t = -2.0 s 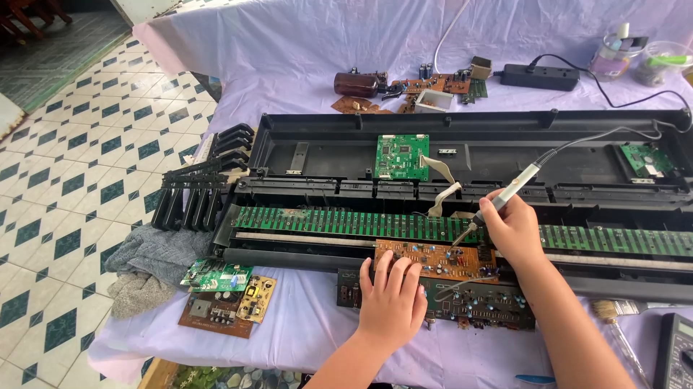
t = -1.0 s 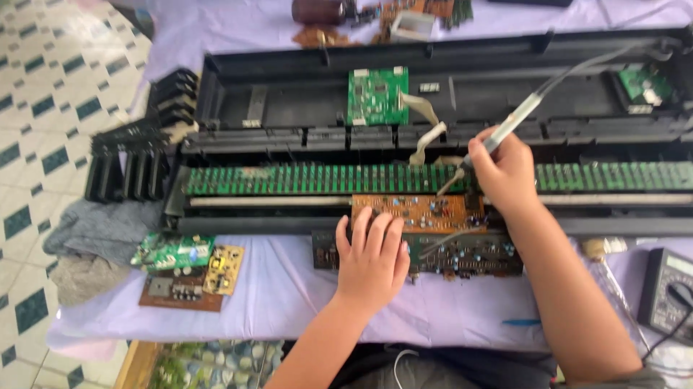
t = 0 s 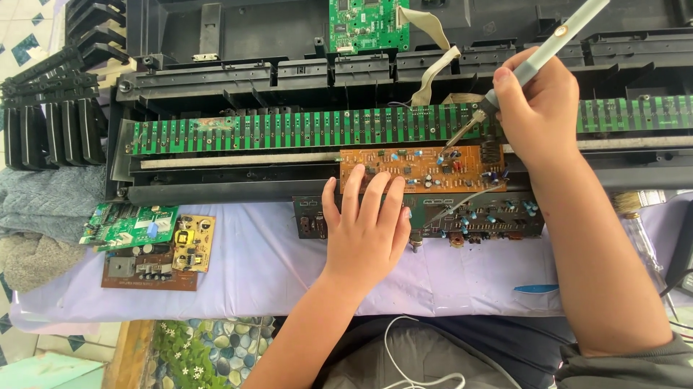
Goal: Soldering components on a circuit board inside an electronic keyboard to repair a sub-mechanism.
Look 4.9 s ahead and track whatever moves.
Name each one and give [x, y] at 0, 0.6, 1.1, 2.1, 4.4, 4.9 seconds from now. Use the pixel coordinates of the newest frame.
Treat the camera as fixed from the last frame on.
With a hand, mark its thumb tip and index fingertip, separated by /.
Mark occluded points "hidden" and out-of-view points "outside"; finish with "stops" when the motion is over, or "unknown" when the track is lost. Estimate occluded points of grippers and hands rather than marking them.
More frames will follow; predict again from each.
grey and white soldering iron: [531, 67] [529, 68] [531, 61] [534, 57] stops
left hand: [403, 208]/[400, 183] [403, 207]/[400, 183] [408, 208]/[406, 181] [411, 217]/[419, 201] unknown

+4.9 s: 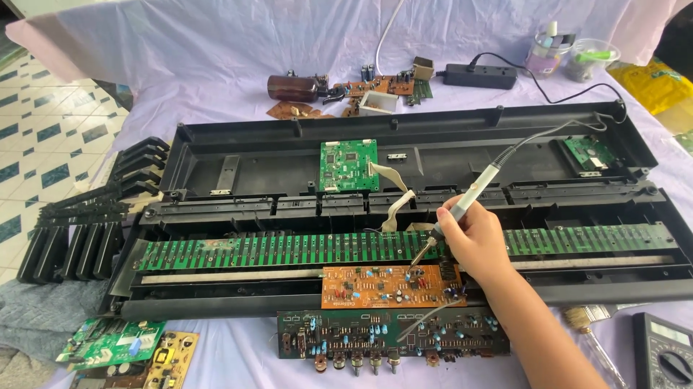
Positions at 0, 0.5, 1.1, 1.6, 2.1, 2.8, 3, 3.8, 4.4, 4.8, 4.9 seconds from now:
grey and white soldering iron: [466, 202] [467, 202] [465, 205] [463, 205] [457, 221] [452, 229] [451, 231] [450, 229] [446, 228] [452, 218] [451, 218]
right hand: [442, 213]/[440, 220] [442, 213]/[441, 220] [443, 213]/[441, 219] [444, 212]/[440, 220] [433, 225]/[427, 229] [420, 246]/[417, 244] [423, 248]/[418, 244] [420, 247]/[415, 243] [421, 240]/[414, 240] [429, 227]/[422, 233] [428, 228]/[422, 235]

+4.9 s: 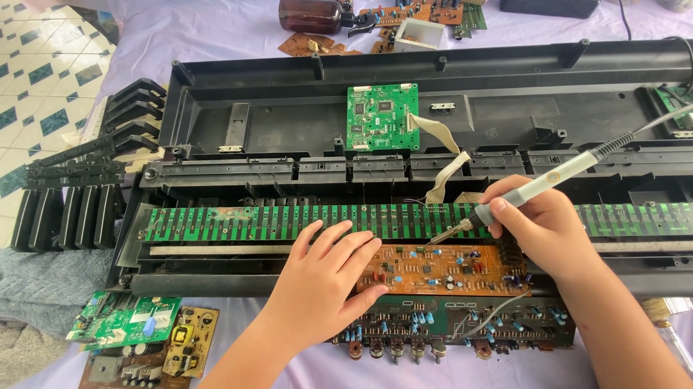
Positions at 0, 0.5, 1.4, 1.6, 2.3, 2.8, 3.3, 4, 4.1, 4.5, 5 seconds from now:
grey and white soldering iron: [527, 191] [529, 193] [536, 193] [531, 194] [528, 193] [528, 203] [532, 206] [523, 207] [525, 205] [531, 204] [534, 209]
left hand: [385, 289]/[378, 244] [386, 290]/[379, 250] [387, 292]/[379, 251] [387, 291]/[380, 250] [386, 292]/[381, 251] [387, 292]/[383, 249] [386, 292]/[382, 249] [409, 259]/[388, 249] [404, 253]/[391, 247] stops
right hand: [494, 202]/[484, 209] [490, 209]/[481, 208] [496, 201]/[489, 211] [492, 204]/[484, 213] [493, 203]/[485, 213] [492, 212]/[489, 221] [490, 216]/[488, 224] [489, 212]/[479, 218] [490, 211]/[480, 218] [495, 210]/[483, 218] [497, 211]/[485, 221]

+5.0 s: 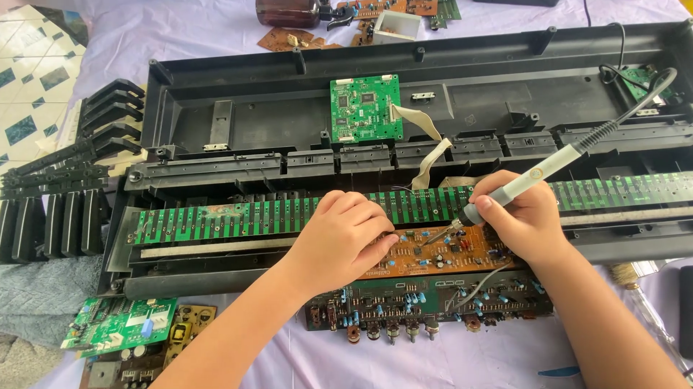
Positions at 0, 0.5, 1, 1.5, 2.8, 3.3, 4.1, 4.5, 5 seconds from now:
grey and white soldering iron: [515, 188] [516, 190] [551, 176] [591, 170] [602, 166] [511, 212] [499, 223] [499, 224] [495, 229]
left hand: [395, 237]/[389, 234] [395, 238]/[389, 235] [385, 232]/[390, 230] [383, 233]/[391, 230] [403, 268]/[405, 243] [371, 223]/[387, 214] stops
right hand: [482, 192]/[471, 202] [480, 196]/[473, 203] [519, 183]/[508, 191] [566, 173]/[564, 183] [584, 161]/[579, 170] [466, 226]/[463, 213] [453, 239]/[449, 228] [454, 242]/[449, 229] [448, 243]/[443, 227]

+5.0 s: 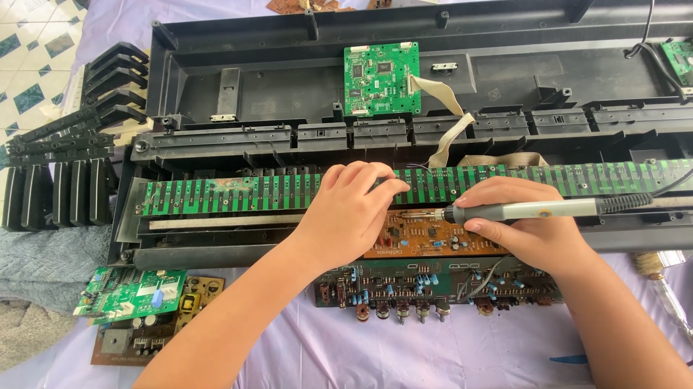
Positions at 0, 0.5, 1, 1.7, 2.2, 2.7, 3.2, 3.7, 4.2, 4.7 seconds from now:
grey and white soldering iron: [520, 211] [521, 206] [535, 194] [539, 194] [543, 196] [537, 198] [547, 193] [539, 197] [544, 196] [549, 197]
right hand: [467, 224]/[462, 207] [471, 217]/[465, 204] [489, 201]/[478, 197] [491, 202]/[483, 196] [495, 205]/[486, 194] [489, 201]/[482, 200] [501, 195]/[494, 200] [490, 202]/[486, 200] [495, 196]/[490, 200] [500, 198]/[495, 202]

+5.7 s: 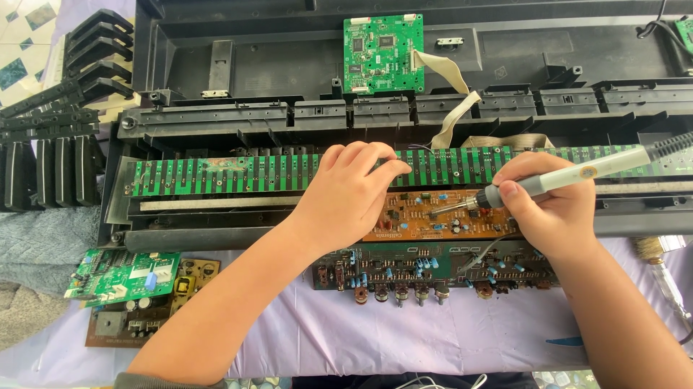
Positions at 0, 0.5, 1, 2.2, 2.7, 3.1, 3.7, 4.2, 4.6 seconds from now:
grey and white soldering iron: [556, 179] [544, 186] [551, 184] [516, 220] [523, 228] [513, 241] [533, 235] [505, 244] [515, 241]
right hand: [505, 180]/[501, 185] [491, 193]/[489, 189] [498, 187]/[496, 191] [455, 232]/[451, 220] [464, 240]/[455, 227] [459, 259]/[451, 234] [477, 239]/[472, 228] [455, 266]/[445, 235] [463, 255]/[457, 234]

